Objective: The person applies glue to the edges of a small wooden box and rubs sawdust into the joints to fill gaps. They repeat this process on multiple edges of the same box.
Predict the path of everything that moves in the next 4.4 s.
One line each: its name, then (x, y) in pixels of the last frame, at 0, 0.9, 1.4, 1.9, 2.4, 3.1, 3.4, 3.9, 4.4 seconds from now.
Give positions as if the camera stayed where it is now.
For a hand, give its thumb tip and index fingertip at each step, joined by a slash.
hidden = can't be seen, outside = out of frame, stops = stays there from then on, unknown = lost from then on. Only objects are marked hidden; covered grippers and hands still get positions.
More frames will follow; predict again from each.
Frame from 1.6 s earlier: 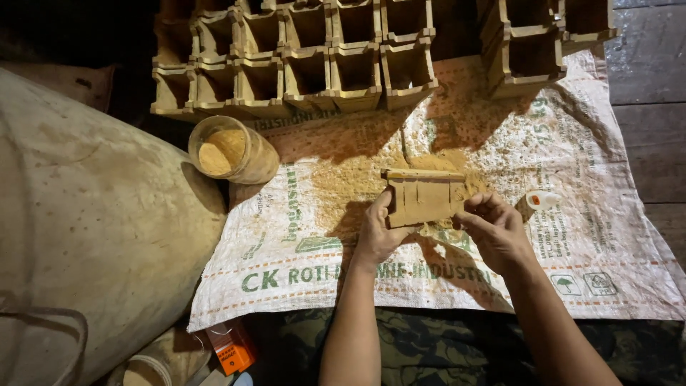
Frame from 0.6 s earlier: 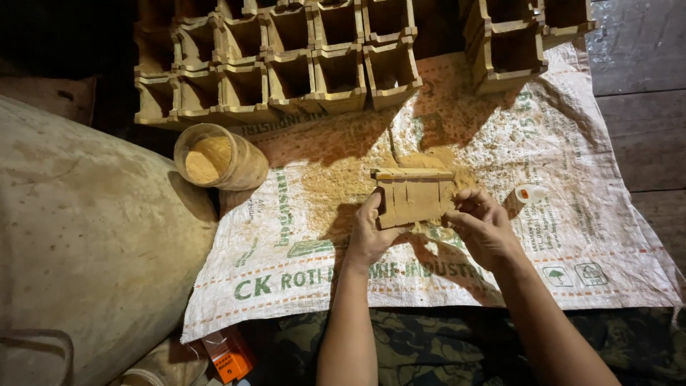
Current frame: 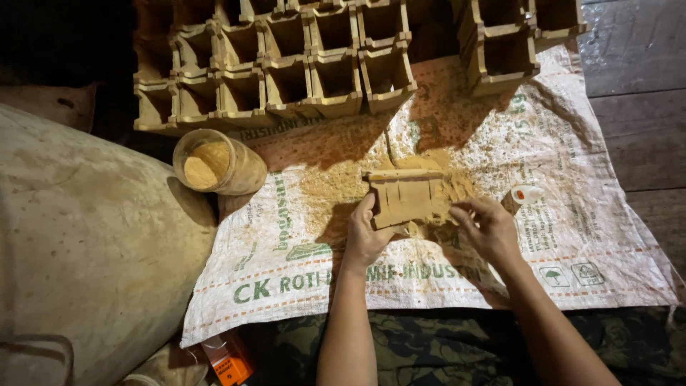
left hand: (411, 220)/(400, 199) (405, 223)/(397, 199) (412, 221)/(402, 198) (408, 223)/(401, 199) (393, 228)/(383, 204) (405, 217)/(397, 197) (411, 220)/(401, 197) (411, 217)/(401, 195) (398, 227)/(387, 206)
right hand: (450, 214)/(454, 210) (440, 211)/(454, 196) (442, 219)/(457, 199) (444, 216)/(457, 197) (448, 213)/(459, 194) (460, 206)/(460, 206) (429, 210)/(441, 206) (436, 212)/(455, 189) (435, 219)/(456, 188)

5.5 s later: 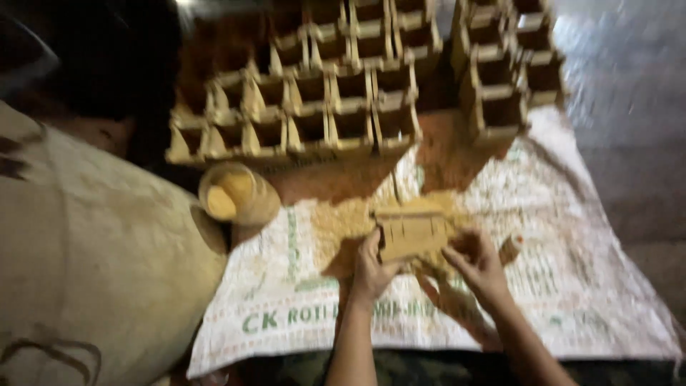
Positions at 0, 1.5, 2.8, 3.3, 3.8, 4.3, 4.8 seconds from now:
small wooden box: (411, 236) (396, 256) (415, 258) (416, 257) (413, 255) (411, 252) (411, 249)
left hand: (417, 256)/(403, 231) (406, 277)/(387, 254) (421, 285)/(407, 261) (426, 283)/(410, 258) (424, 279)/(408, 256) (420, 273)/(405, 253) (422, 273)/(406, 252)
right hand: (445, 252)/(458, 237) (463, 256)/(463, 259) (453, 267)/(456, 248) (460, 271)/(465, 242) (451, 273)/(436, 264) (467, 258)/(465, 250) (467, 259)/(466, 262)

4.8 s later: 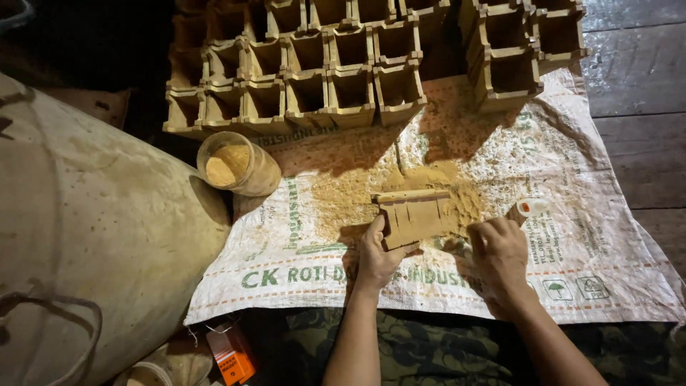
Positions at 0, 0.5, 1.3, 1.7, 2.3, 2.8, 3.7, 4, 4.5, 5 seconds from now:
small white glue bottle: (521, 211) (521, 211) (521, 211) (521, 211) (521, 211) (521, 211) (500, 221) (427, 250) (417, 252) (409, 257)
left hand: (423, 242)/(408, 220) (418, 237)/(408, 216) (421, 238)/(406, 220) (415, 236)/(410, 220) (416, 236)/(411, 216) (412, 240)/(397, 219) (412, 234)/(383, 206) (411, 236)/(375, 208) (388, 236)/(374, 208) (387, 228)/(378, 207)
right hand: (471, 231)/(470, 234) (438, 232)/(428, 227) (442, 242)/(436, 246) (449, 234)/(429, 228) (450, 238)/(428, 230) (493, 243)/(505, 230) (491, 225)/(496, 220) (429, 262)/(431, 241) (423, 264)/(427, 246) (418, 265)/(417, 251)

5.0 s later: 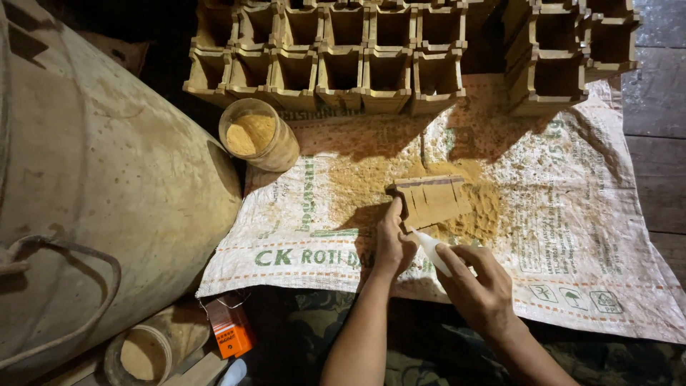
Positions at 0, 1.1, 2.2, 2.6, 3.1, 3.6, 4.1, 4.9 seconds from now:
small white glue bottle: (434, 252) (427, 255) (441, 251) (445, 249) (455, 246) (462, 243) (473, 239) (488, 234)
left hand: (408, 220)/(397, 198) (393, 214)/(397, 198) (420, 224)/(396, 198) (430, 230)/(397, 199) (436, 228)/(403, 196) (432, 229)/(395, 198) (435, 229)/(394, 198) (434, 233)/(421, 206)
right hand: (439, 261)/(444, 247) (430, 263)/(431, 250) (440, 258)/(443, 247) (445, 257)/(448, 246) (451, 251)/(458, 243) (462, 248)/(464, 241) (473, 244)/(473, 236) (488, 241)/(487, 235)

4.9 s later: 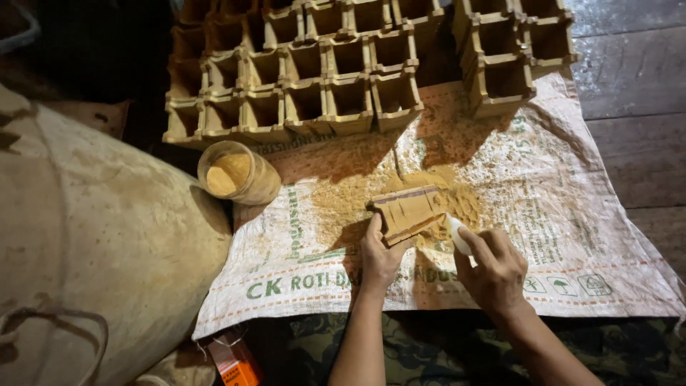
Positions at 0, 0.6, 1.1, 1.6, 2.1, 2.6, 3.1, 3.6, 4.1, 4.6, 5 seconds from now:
small wooden box: (407, 214) (411, 215) (416, 216) (409, 214) (327, 199) (341, 197) (376, 208) (398, 198) (383, 196) (392, 200) (400, 205)
small white glue bottle: (460, 235) (493, 224) (487, 229) (499, 222) (525, 223) (528, 218) (518, 222) stops
left hand: (413, 240)/(397, 216) (415, 242)/(397, 223) (425, 240)/(406, 219) (425, 239)/(405, 217) (334, 224)/(323, 192) (338, 197)/(304, 220) (349, 195)/(364, 194) (360, 234)/(375, 231) (363, 205)/(367, 213) (374, 205)/(374, 214) (373, 205)/(370, 195)
right hand: (463, 241)/(460, 236) (489, 231)/(495, 218) (490, 235)/(486, 225) (493, 231)/(505, 219) (516, 226)/(527, 218) (527, 232)/(531, 209) (484, 216)/(489, 198) (426, 199)/(427, 196) (413, 234)/(425, 212) (451, 207)/(451, 202) (434, 222)/(436, 213)

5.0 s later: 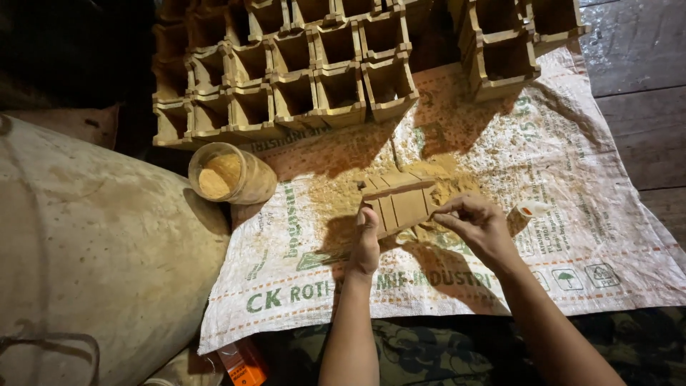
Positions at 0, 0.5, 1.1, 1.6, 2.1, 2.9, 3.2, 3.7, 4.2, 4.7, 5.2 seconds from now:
small wooden box: (398, 203) (403, 207) (406, 208) (408, 211) (409, 212) (409, 212) (402, 209) (399, 208) (407, 209) stops
left hand: (369, 205)/(367, 193) (373, 213)/(374, 200) (374, 209)/(374, 196) (374, 212)/(379, 200) (377, 207)/(376, 198) (374, 212)/(378, 201) (378, 212)/(380, 206) (367, 209)/(370, 198) stops
right hand: (433, 221)/(434, 212) (437, 228)/(442, 208) (436, 234)/(446, 206) (436, 232)/(451, 205) (435, 231)/(450, 200) (426, 229)/(446, 201) (449, 211)/(451, 205) (454, 213)/(454, 213) (423, 229)/(446, 202) (422, 228)/(448, 195) (432, 222)/(448, 198)

